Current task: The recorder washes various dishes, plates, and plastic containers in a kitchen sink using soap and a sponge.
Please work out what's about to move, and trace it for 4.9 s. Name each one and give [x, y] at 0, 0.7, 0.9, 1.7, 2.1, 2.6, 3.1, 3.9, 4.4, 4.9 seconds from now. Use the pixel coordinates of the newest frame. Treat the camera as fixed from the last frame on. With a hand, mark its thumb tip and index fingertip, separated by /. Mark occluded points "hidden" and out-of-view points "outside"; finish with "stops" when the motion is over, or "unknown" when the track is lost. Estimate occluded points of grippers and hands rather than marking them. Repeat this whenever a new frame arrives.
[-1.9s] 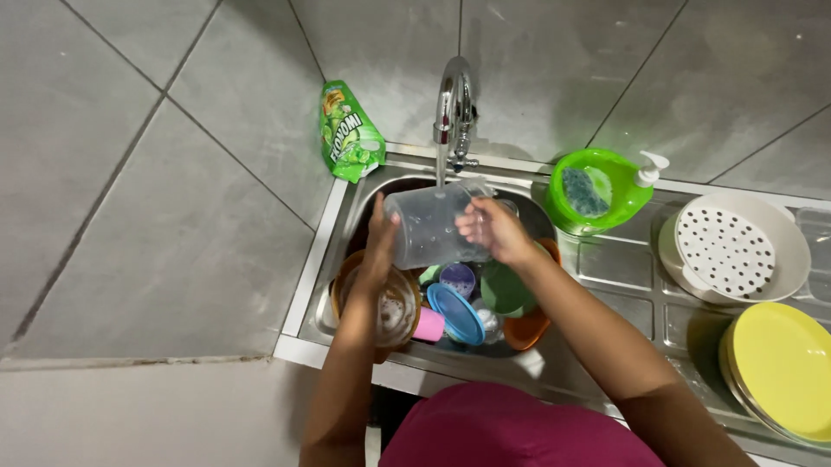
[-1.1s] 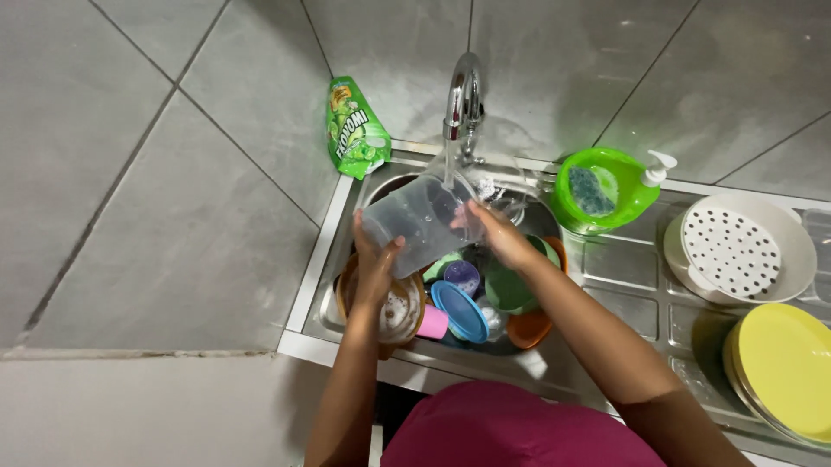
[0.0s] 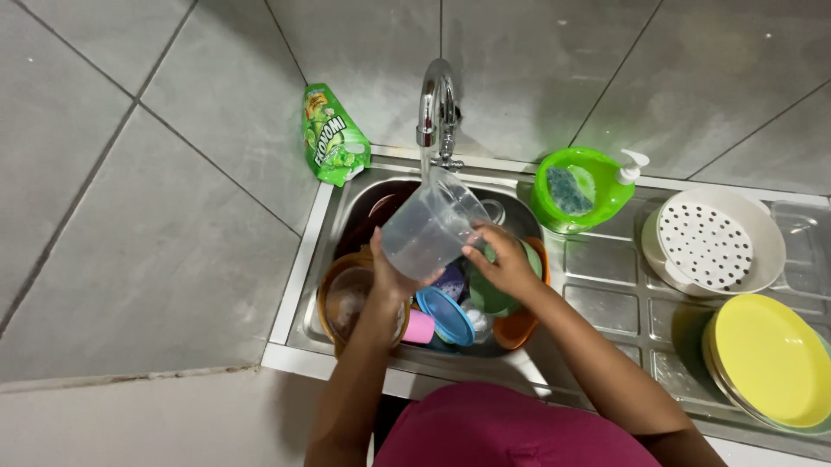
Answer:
clear plastic pitcher: [434, 226] [419, 223] [415, 212] [427, 234] [478, 211] [716, 221] [808, 246] [723, 220] stops
small clear jar: [491, 213] [491, 213] [491, 213] [491, 213] [491, 213] [491, 213] [491, 213] [491, 213] [491, 213] [473, 207]
left hand: [375, 228]/[425, 224] [389, 266]/[421, 257] [378, 269]/[408, 265] [389, 262]/[415, 249] [417, 215]/[441, 206] [437, 223]/[456, 225] [443, 231]/[456, 232] [439, 221]/[442, 213] [448, 220]/[448, 213] [443, 241]/[435, 233]
right hand: [465, 251]/[472, 236] [447, 242]/[460, 229] [453, 226]/[468, 215] [474, 238]/[484, 245] [526, 233]/[521, 239] [746, 274]/[743, 274] [752, 278]/[763, 274] [421, 169]/[416, 181] [395, 242]/[395, 232] [470, 229]/[465, 192]

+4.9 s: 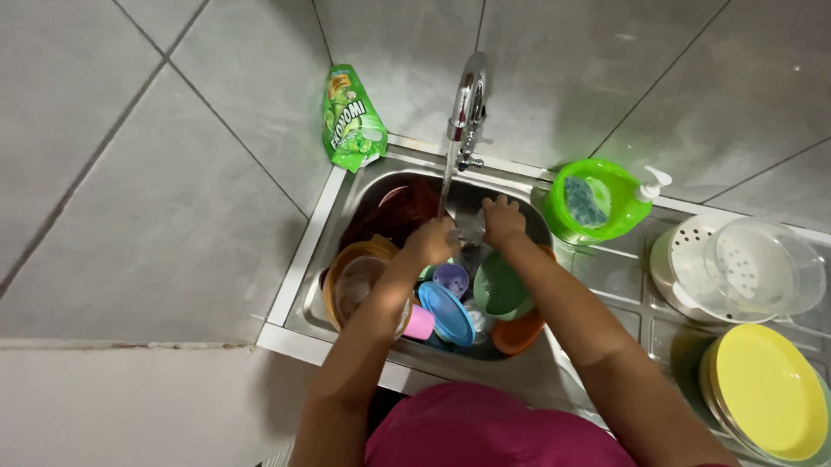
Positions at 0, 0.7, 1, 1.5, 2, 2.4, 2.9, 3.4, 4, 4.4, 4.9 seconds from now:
small clear jar: [491, 218] [431, 212] [442, 218] [444, 226] [437, 224] [438, 222] [438, 218] [454, 216] [464, 210] [453, 216] [438, 200]
left hand: [458, 249]/[449, 239] [449, 239]/[422, 199] [452, 244]/[431, 207] [435, 267]/[399, 231] [442, 259]/[411, 223] [453, 259]/[430, 219] [436, 252]/[414, 208] [436, 241]/[434, 191] [471, 205]/[446, 167] [413, 222]/[432, 221] [404, 239]/[432, 237]
right hand: [485, 239]/[485, 202] [425, 226]/[430, 168] [435, 230]/[448, 183] [434, 232]/[443, 196] [430, 234]/[438, 194] [432, 233]/[433, 196] [460, 207]/[455, 193] [481, 199]/[458, 206] [496, 209]/[458, 222] [456, 202]/[479, 180] [424, 217]/[459, 159]

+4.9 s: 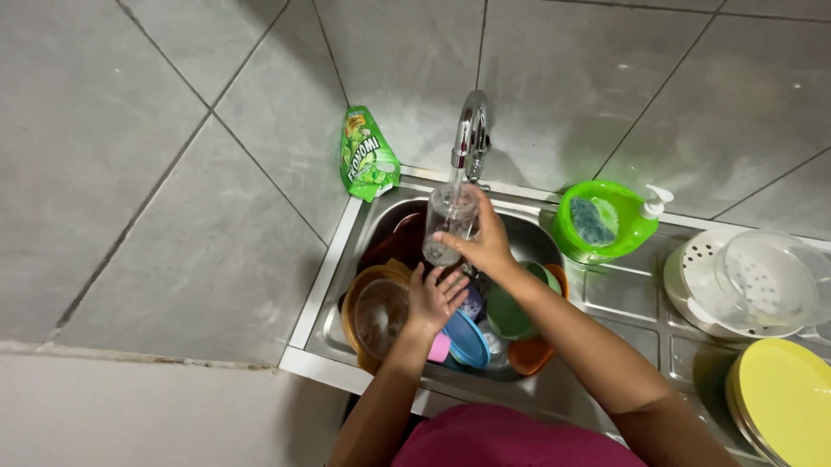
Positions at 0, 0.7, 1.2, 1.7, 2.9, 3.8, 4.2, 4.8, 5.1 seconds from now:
left hand: [420, 263]/[446, 260] [429, 273]/[448, 271] [433, 275]/[452, 273] [425, 254]/[462, 253] [469, 217]/[433, 185] [428, 227]/[415, 212] [409, 247]/[435, 244] [423, 263]/[449, 262] [425, 269]/[446, 266]
right hand: [437, 241]/[467, 186] [437, 251]/[465, 195] [438, 243]/[467, 186] [444, 249]/[471, 192] [487, 234]/[458, 240] [488, 223]/[471, 235] [477, 220]/[475, 202] [447, 245]/[467, 196] [447, 243]/[466, 198]

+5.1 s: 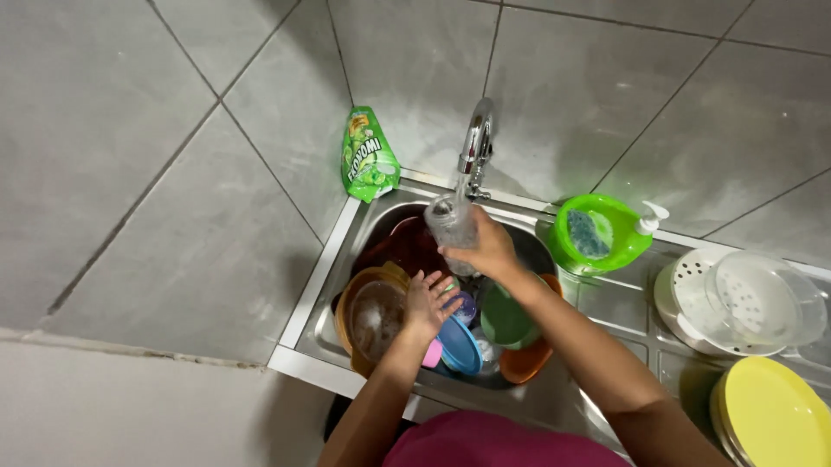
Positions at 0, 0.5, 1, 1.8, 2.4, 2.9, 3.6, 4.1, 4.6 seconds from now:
small clear jar: [453, 233] [455, 224] [458, 227] [457, 229] [466, 245] [458, 247] [472, 231] [452, 237] [465, 229]
left hand: [419, 274]/[440, 273] [426, 272]/[443, 273] [422, 270]/[438, 271] [417, 233]/[448, 232] [470, 243]/[445, 218] [464, 269]/[450, 231] [435, 239]/[459, 243] [425, 246]/[442, 254] [428, 249]/[458, 246]
right hand: [444, 249]/[465, 206] [440, 239]/[467, 200] [441, 241]/[467, 200] [448, 243]/[474, 195] [502, 232]/[476, 237] [476, 221]/[450, 236] [459, 236]/[496, 198] [447, 259]/[463, 218] [449, 251]/[475, 202]

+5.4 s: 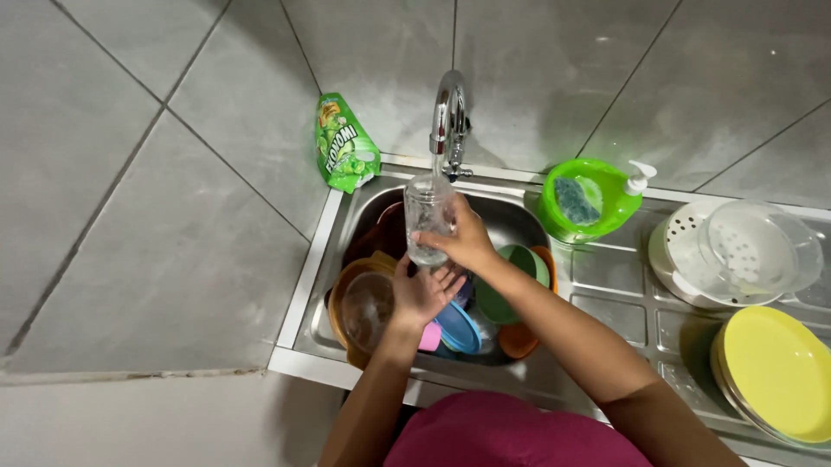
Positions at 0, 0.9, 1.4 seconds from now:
small clear jar: [428, 221] [449, 226] [460, 227]
left hand: [407, 250]/[443, 246] [455, 228]/[426, 190] [456, 236]/[438, 193]
right hand: [416, 236]/[439, 189] [482, 218]/[451, 228] [497, 225]/[470, 233]

